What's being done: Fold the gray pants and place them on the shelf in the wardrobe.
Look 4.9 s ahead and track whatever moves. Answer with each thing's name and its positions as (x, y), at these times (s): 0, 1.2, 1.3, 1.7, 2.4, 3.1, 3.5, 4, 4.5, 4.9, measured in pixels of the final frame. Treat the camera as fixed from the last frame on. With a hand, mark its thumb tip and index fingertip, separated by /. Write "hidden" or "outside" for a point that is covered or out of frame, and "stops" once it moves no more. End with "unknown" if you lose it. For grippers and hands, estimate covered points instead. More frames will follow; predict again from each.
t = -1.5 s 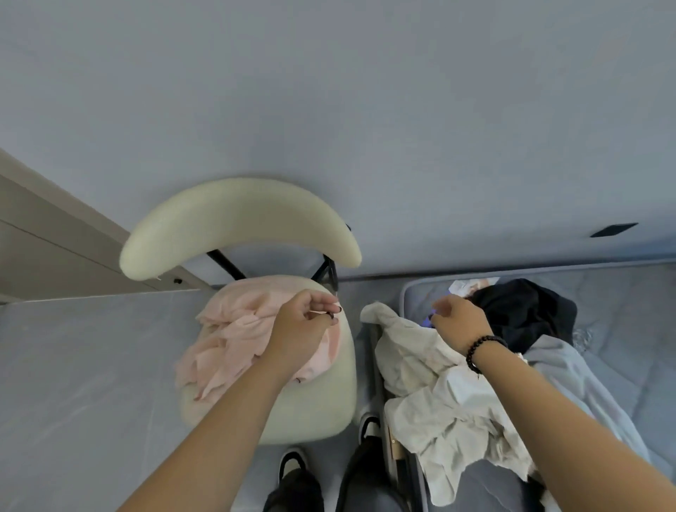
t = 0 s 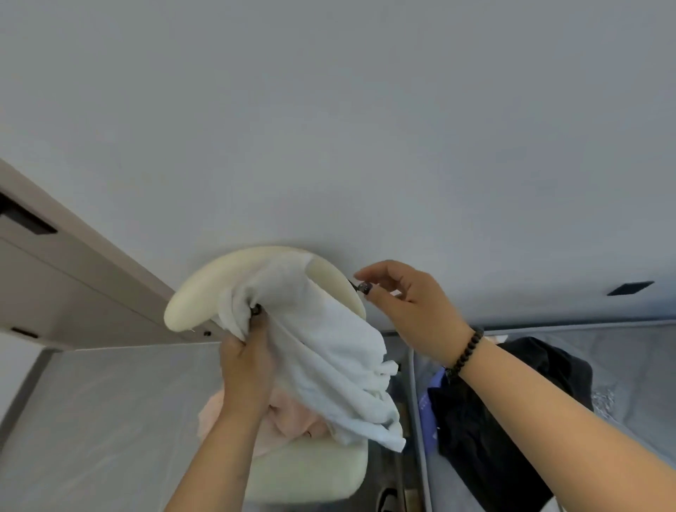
gray sweatpants: hidden (613, 491) (613, 502) (573, 505) (460, 447) hidden hidden hidden hidden hidden
left hand: (257, 308)/(268, 308) (445, 412)/(445, 406) (449, 414)/(449, 408) (478, 449)/(468, 429) (416, 442)/(421, 447) outside unknown
right hand: (364, 285)/(354, 279) (538, 476)/(563, 437) (552, 483)/(564, 445) (544, 432)/(552, 433) (416, 332)/(429, 352) outside unknown

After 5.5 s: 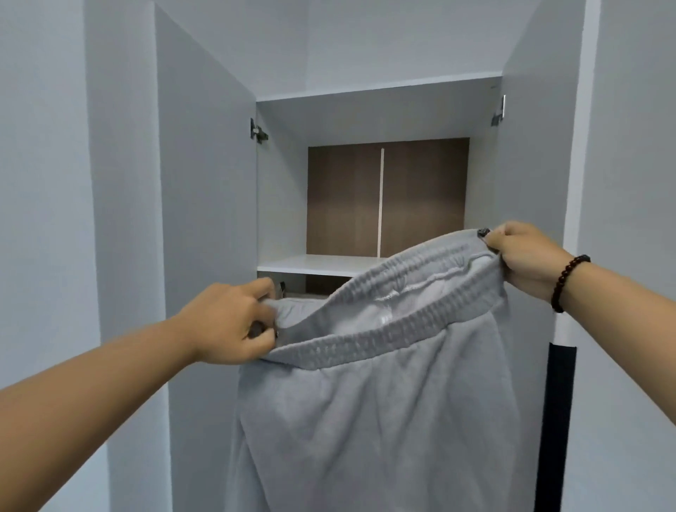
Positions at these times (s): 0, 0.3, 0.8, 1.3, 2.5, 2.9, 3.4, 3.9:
gray sweatpants: (380, 396) (365, 348) (333, 296) (348, 284) (348, 309) (341, 317) (374, 290) (371, 399)
left hand: (276, 330)/(259, 340) (272, 303)/(254, 304) (274, 233)/(253, 237) (308, 222)/(303, 223) (353, 248)/(359, 230) (333, 265)/(339, 261) (353, 288)/(362, 294) (349, 354)/(353, 363)
right hand: (479, 239)/(494, 246) (439, 245)/(437, 250) (406, 235)/(426, 239) (422, 215)/(417, 216) (358, 241)/(370, 253) (391, 271)/(396, 262) (381, 276)/(382, 283) (392, 353)/(386, 358)

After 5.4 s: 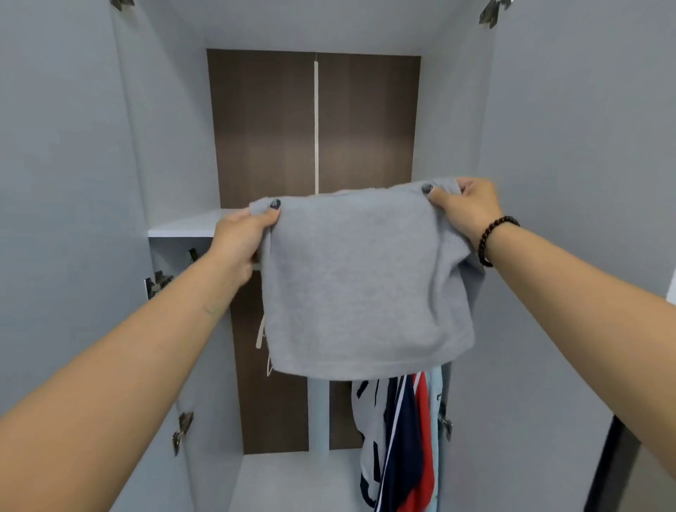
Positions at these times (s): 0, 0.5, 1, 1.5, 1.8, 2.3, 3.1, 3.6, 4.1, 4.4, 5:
gray sweatpants: (364, 283) (374, 174) (373, 166) (336, 212) (353, 224) (383, 223) (417, 217) (412, 209) (420, 215) stops
left hand: (281, 204)/(279, 207) (301, 116)/(301, 103) (315, 118)/(318, 115) (305, 172)/(305, 178) (336, 185)/(331, 188) (380, 184)/(377, 172) (389, 205)/(379, 201) (372, 213)/(356, 210) (386, 247)/(365, 225) (403, 273)/(377, 234) outside/(588, 434)
right hand: (425, 192)/(439, 205) (459, 111)/(465, 76) (437, 120)/(458, 87) (387, 186)/(385, 172) (397, 207)/(402, 205) (427, 202)/(430, 198) (404, 214)/(408, 220) (409, 221)/(417, 214) (437, 261)/(451, 225) (488, 292)/(493, 243) outside

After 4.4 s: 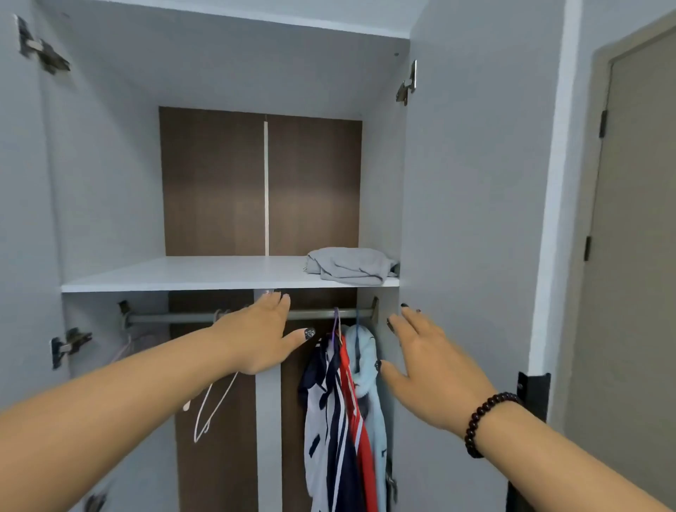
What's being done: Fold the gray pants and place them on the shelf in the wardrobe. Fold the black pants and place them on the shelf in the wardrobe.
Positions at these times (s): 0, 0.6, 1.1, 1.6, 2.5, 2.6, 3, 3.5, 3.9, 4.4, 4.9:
left hand: (306, 331)/(288, 291) outside/(434, 511) unknown
right hand: (377, 351)/(386, 300) outside unknown

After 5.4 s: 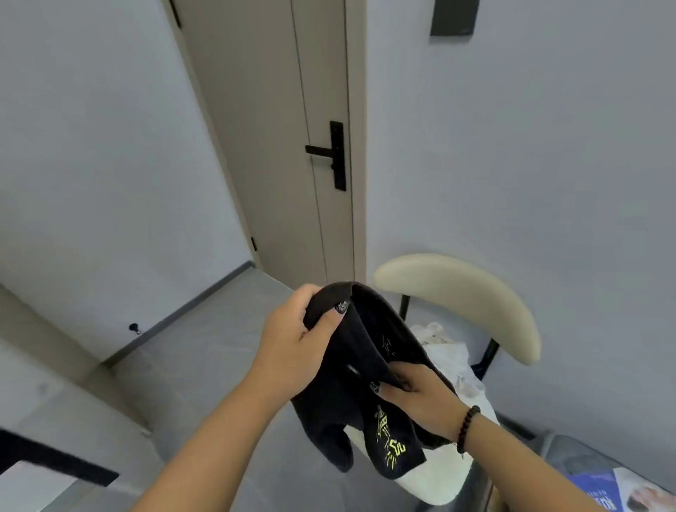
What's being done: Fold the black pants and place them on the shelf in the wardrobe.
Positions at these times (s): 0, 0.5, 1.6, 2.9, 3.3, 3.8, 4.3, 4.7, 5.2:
black pants with yellow print: (361, 375) outside outside outside outside outside outside outside outside
left hand: (340, 304)/(345, 307) outside unknown
right hand: (374, 385)/(376, 391) outside outside outside unknown

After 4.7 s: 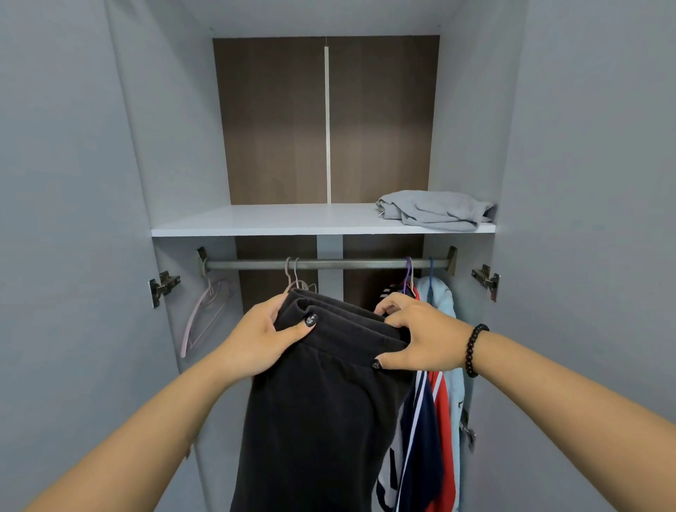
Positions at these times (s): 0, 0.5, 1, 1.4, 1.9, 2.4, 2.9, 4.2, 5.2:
black pants with yellow print: (319, 412) (317, 418) (345, 380) outside outside (353, 431) (366, 228) (310, 291) (418, 190)
left hand: (318, 317)/(320, 303) (296, 313)/(300, 299) (256, 282)/(281, 291) (298, 456)/(314, 461) (287, 467)/(298, 473) (287, 396)/(295, 381) (282, 127)/(284, 118) (262, 201)/(264, 190) (424, 127)/(425, 125)
right hand: (372, 361)/(378, 350) (381, 362)/(383, 344) (384, 263)/(368, 266) (411, 409)/(405, 414) (401, 476)/(396, 479) (402, 388)/(401, 380) (437, 116)/(436, 104) (372, 256)/(384, 198) (448, 181)/(471, 163)

